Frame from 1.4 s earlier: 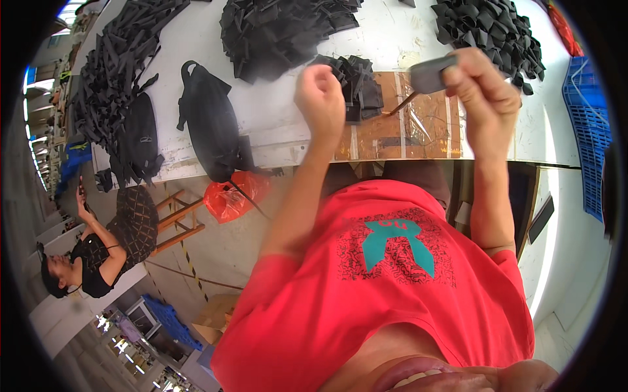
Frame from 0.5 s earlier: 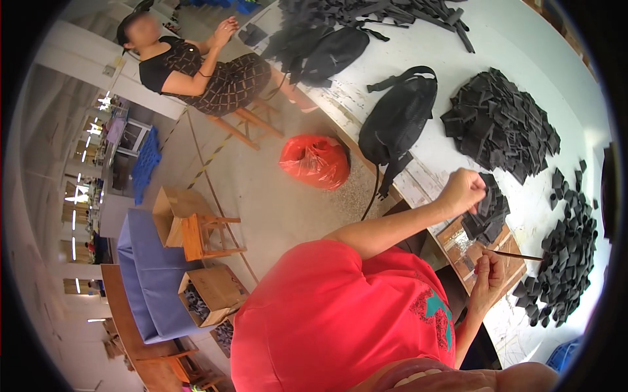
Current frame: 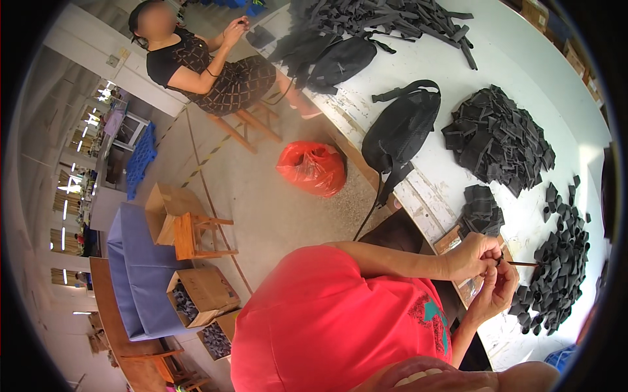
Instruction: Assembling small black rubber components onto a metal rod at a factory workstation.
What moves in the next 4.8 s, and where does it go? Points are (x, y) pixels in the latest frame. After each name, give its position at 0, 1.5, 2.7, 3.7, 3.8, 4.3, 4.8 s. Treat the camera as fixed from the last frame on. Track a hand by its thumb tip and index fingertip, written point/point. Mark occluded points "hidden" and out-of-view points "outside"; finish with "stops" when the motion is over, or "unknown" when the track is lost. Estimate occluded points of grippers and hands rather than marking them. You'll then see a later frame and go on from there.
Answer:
small black fabric loop: (496, 261) (521, 272) (522, 260) (521, 256) (523, 258) stops
left hand: (493, 266)/(493, 260) (518, 258)/(534, 259) (524, 265)/(532, 259) (522, 259)/(525, 256) (524, 259)/(525, 256) (528, 264)/(526, 260) (520, 263)/(520, 256)
right hand: (496, 266)/(501, 263) (536, 268)/(522, 277) (513, 271)/(532, 266) (520, 266)/(524, 267) (521, 265)/(525, 266) (528, 269)/(525, 270) (531, 267)/(529, 268)

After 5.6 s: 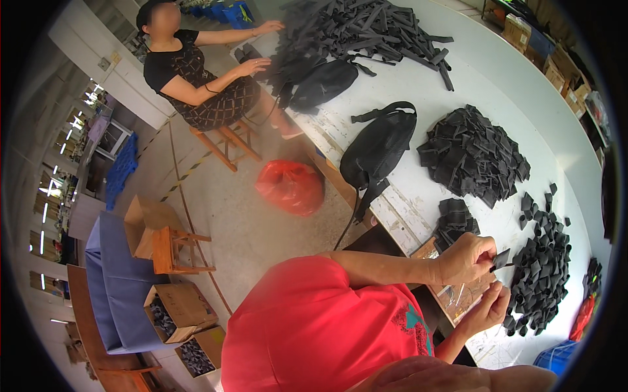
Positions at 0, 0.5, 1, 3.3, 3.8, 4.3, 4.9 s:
small black fabric loop: (500, 260) (491, 269) (485, 271) (440, 268) (448, 292) hidden hidden
left hand: (489, 263)/(490, 258) (481, 274)/(481, 270) (475, 266)/(478, 266) (440, 258)/(442, 257) (450, 279)/(453, 278) (463, 289)/(460, 289) (449, 385)/(459, 345)
right hand: (499, 278)/(491, 281) (486, 278)/(489, 276) (483, 280)/(486, 278) unknown

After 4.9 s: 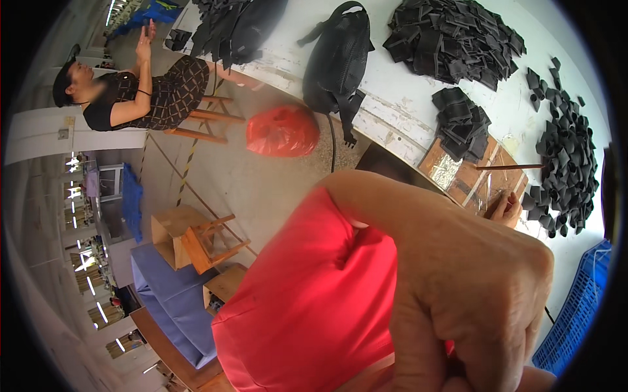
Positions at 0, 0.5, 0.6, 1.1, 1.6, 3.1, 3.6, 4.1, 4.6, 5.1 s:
left hand: outside/(442, 384) (535, 320)/(525, 285) (541, 318)/(544, 271) (527, 336)/(536, 286) (447, 186)/(424, 140) outside unknown

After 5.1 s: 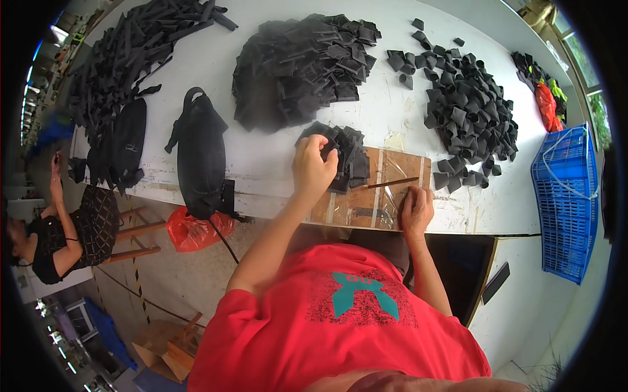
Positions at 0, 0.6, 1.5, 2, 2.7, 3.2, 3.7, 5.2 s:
small black fabric loop: hidden hidden (368, 207) (364, 211) (373, 213) (385, 238) (396, 175) (404, 183)
left hand: (332, 150)/(324, 145) (323, 146)/(321, 147) (372, 214)/(370, 215) (355, 207)/(351, 200) (367, 211)/(367, 205) (366, 230)/(392, 210) (381, 162)/(390, 154) (402, 178)/(407, 167)
right hand: (413, 193)/(413, 189) (412, 193)/(412, 189) (376, 217)/(377, 214) (375, 213)/(376, 209) (387, 214)/(385, 213) (405, 219)/(396, 231) (414, 161)/(406, 174) (396, 199)/(419, 168)

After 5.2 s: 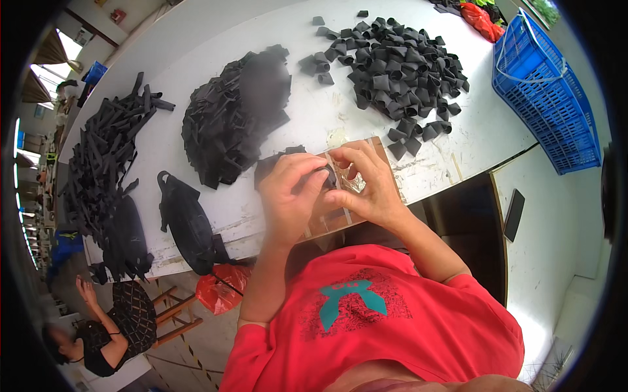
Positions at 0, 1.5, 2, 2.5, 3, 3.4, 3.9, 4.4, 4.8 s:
small black fabric loop: (328, 176) (332, 164) (326, 172) (325, 195) (319, 210) (338, 217) hidden hidden hidden
small black fabric loop: hidden hidden hidden hidden hidden hidden hidden (256, 179) (297, 206)
left hand: (322, 173)/(322, 162) (311, 167)/(311, 162) (312, 177)/(310, 166) (318, 205)/(314, 194) (316, 218)/(311, 215) (314, 218)/(310, 216) (270, 163)/(265, 164) (252, 179)/(253, 178) (297, 212)/(297, 206)
right hand: (327, 194)/(338, 156) (337, 173)/(343, 169) (329, 176)/(334, 173) (334, 201)/(330, 213) (333, 223)/(332, 212) (352, 215)/(352, 213) (390, 161)/(387, 162) (343, 213)/(343, 210) (303, 212)/(306, 206)

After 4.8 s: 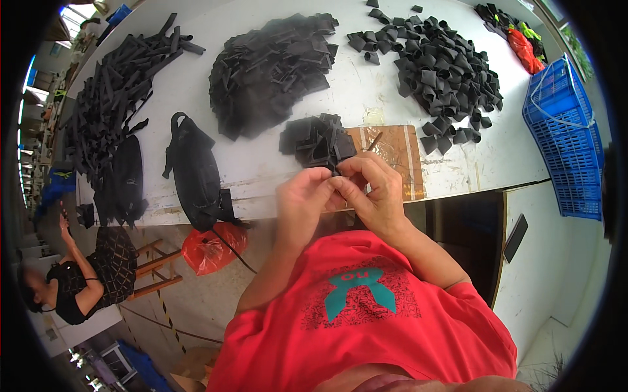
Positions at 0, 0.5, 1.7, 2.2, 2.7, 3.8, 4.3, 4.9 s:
small black fabric loop: (334, 172) (342, 184) (364, 146) (354, 137) (368, 140) (367, 141) (372, 139) (359, 140)
left hand: (331, 179)/(332, 173) (335, 183)/(333, 167) (360, 138)/(364, 119) (327, 130)/(330, 128) (348, 137)/(349, 134) (362, 141)/(363, 136) (369, 136)/(371, 131) (367, 143)/(364, 122)
right hand: (340, 179)/(345, 174) (354, 177)/(354, 175) (385, 140)/(392, 128) (376, 146)/(384, 136) (380, 144)/(386, 137) (375, 147)/(380, 141) (376, 145)/(383, 139) (378, 146)/(383, 134)

